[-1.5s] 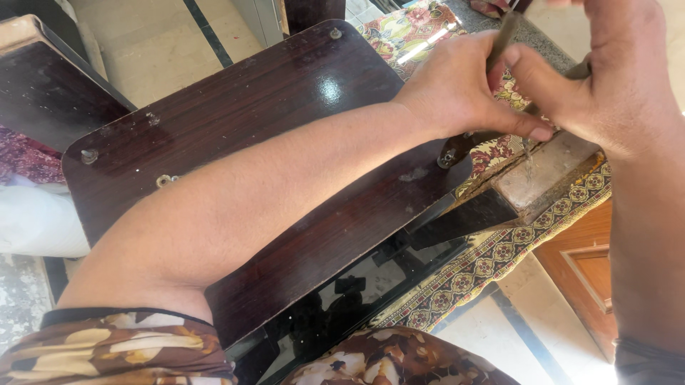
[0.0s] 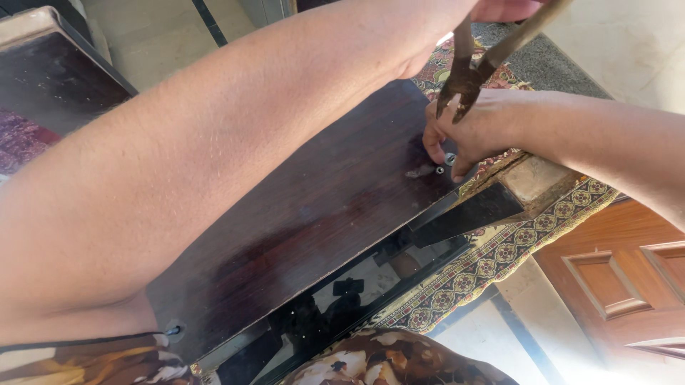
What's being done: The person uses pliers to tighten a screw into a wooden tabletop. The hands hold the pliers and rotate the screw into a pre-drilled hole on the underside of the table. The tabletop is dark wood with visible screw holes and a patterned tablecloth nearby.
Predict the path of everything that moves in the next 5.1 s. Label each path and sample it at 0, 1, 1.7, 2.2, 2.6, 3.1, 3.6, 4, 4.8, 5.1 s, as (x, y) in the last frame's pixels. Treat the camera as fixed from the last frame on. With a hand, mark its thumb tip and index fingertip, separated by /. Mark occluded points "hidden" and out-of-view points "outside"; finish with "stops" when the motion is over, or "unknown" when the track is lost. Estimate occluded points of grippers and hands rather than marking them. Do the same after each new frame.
long-handled metal pliers: (471, 66) (445, 49) (443, 103) (442, 98) (442, 95) (442, 95) (438, 93) (433, 101) (425, 120) (420, 118)
small metal nut: (440, 170) (362, 145) (349, 150) stops
left hand: outside outside outside/(517, 2) outside/(510, 14) outside/(508, 9) outside outside outside (457, 35)/(475, 44) (454, 27)/(472, 36)
right hand: (458, 180)/(445, 156) (369, 156)/(368, 137) (447, 153)/(433, 117) (442, 158)/(432, 128) (444, 159)/(438, 135) (443, 158)/(429, 122) (445, 154)/(448, 139) (447, 148)/(449, 139) (448, 163)/(435, 141) (453, 158)/(446, 143)

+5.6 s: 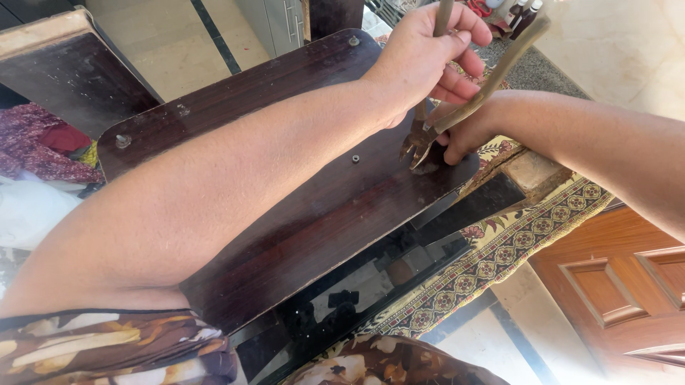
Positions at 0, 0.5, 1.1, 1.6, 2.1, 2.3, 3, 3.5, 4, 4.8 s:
long-handled metal pliers: (433, 121) (426, 83) (388, 41) (404, 6) outside outside outside outside outside outside
small metal nut: (353, 41) (353, 41) (353, 41) (353, 41) (353, 41) (353, 41) (353, 41) outside outside outside
left hand: (465, 30)/(484, 39) outside/(489, 25) outside outside outside outside outside outside outside outside
right hand: (453, 162)/(453, 146) (405, 145)/(409, 132) (422, 34)/(412, 12) outside outside outside outside outside outside outside

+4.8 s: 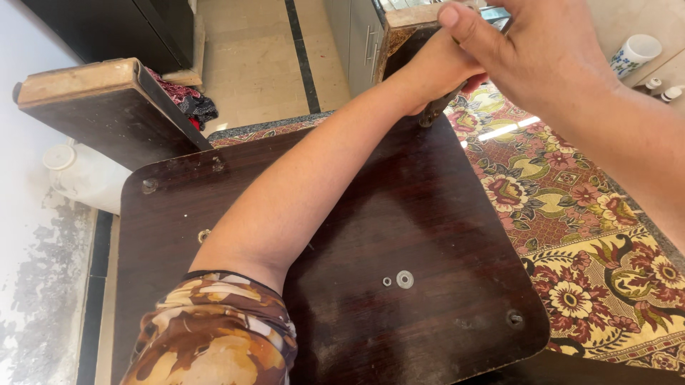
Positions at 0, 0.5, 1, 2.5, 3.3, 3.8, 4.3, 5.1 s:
long-handled metal pliers: (441, 101) (440, 89) (436, 96) (435, 94) (436, 99) (434, 104) (442, 99) (430, 109)
left hand: (500, 57)/(489, 63) (470, 68)/(491, 47) (471, 86)/(484, 49) (463, 90)/(498, 51) (466, 106)/(491, 61) (487, 96)/(474, 62) (482, 92)/(450, 68) (493, 79)/(481, 70)
right hand: (458, 25)/(468, 1) (458, 24)/(484, 4) (444, 27)/(488, 8) (467, 54)/(467, 43) (471, 38)/outside (444, 2)/(456, 2) (464, 20)/(462, 2) (432, 33)/(429, 18)

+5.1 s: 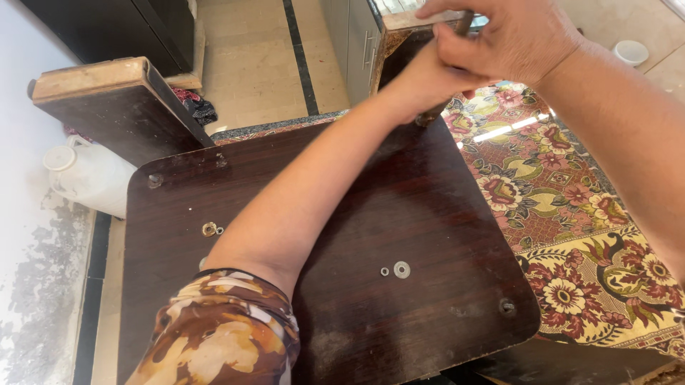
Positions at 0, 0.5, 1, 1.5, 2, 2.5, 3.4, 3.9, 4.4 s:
long-handled metal pliers: (437, 108) (440, 88) (439, 86) (440, 88) (442, 90) (444, 93) (431, 106) (440, 98) (441, 101)
left hand: (498, 80)/(487, 72) (476, 47)/(479, 45) (467, 28)/(476, 28) (465, 33)/(474, 35) (474, 38)/(492, 38) (494, 77)/(503, 49) (486, 79)/(493, 58) (488, 84)/(486, 55) (491, 91)/(460, 62)
right hand: (441, 34)/(439, 20) (474, 28)/(473, 19) (513, 30)/(518, 24) (502, 34)/(509, 32) (500, 32)/(501, 32) (462, 33)/(487, 5) (452, 41)/(476, 19) (469, 43)/(486, 14) (483, 1)/(481, 5)

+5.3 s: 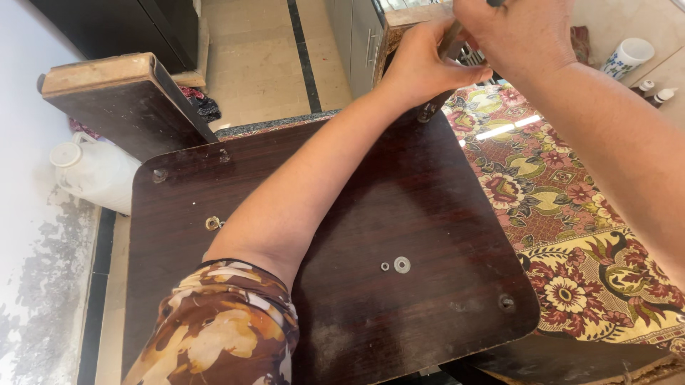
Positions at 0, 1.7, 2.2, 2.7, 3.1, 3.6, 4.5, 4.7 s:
long-handled metal pliers: (440, 97) (444, 96) (441, 97) (444, 96) (438, 98) (456, 66) (443, 98) (443, 98)
left hand: (489, 74)/(474, 50) (489, 91)/(474, 54) (489, 91)/(441, 61) (492, 73)/(494, 57) (480, 87)/(493, 72) (492, 84)/(484, 55) (493, 81)/(492, 66) (493, 73)/(491, 69)
right hand: (471, 0)/(479, 6) (485, 27)/(483, 14) outside/(477, 2) (465, 8)/outside (469, 28)/(484, 24) (465, 28)/(483, 17) (445, 21)/(430, 17) unknown

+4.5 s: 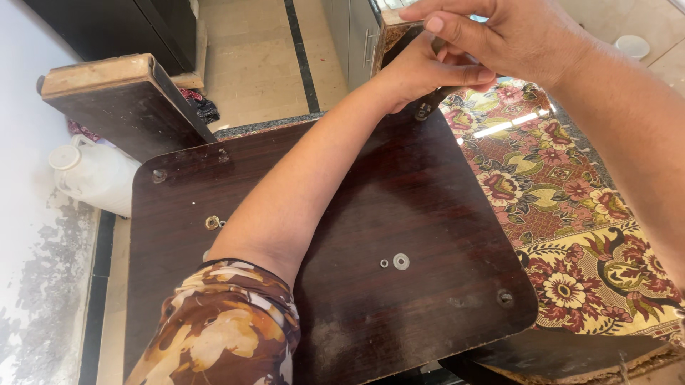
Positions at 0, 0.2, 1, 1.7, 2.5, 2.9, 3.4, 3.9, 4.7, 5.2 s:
long-handled metal pliers: (437, 96) (437, 97) (436, 88) (436, 93) (440, 85) (439, 85) (439, 85) (447, 84) (443, 87) (446, 82)
left hand: (487, 79)/(486, 63) (487, 71)/(485, 67) (450, 62)/(477, 55) (445, 30)/(466, 21) (440, 35)/(466, 24) (445, 26)/(473, 16) (459, 28)/(479, 16) (459, 63)/(488, 32) (476, 70)/(476, 32) (466, 25)/(468, 22)

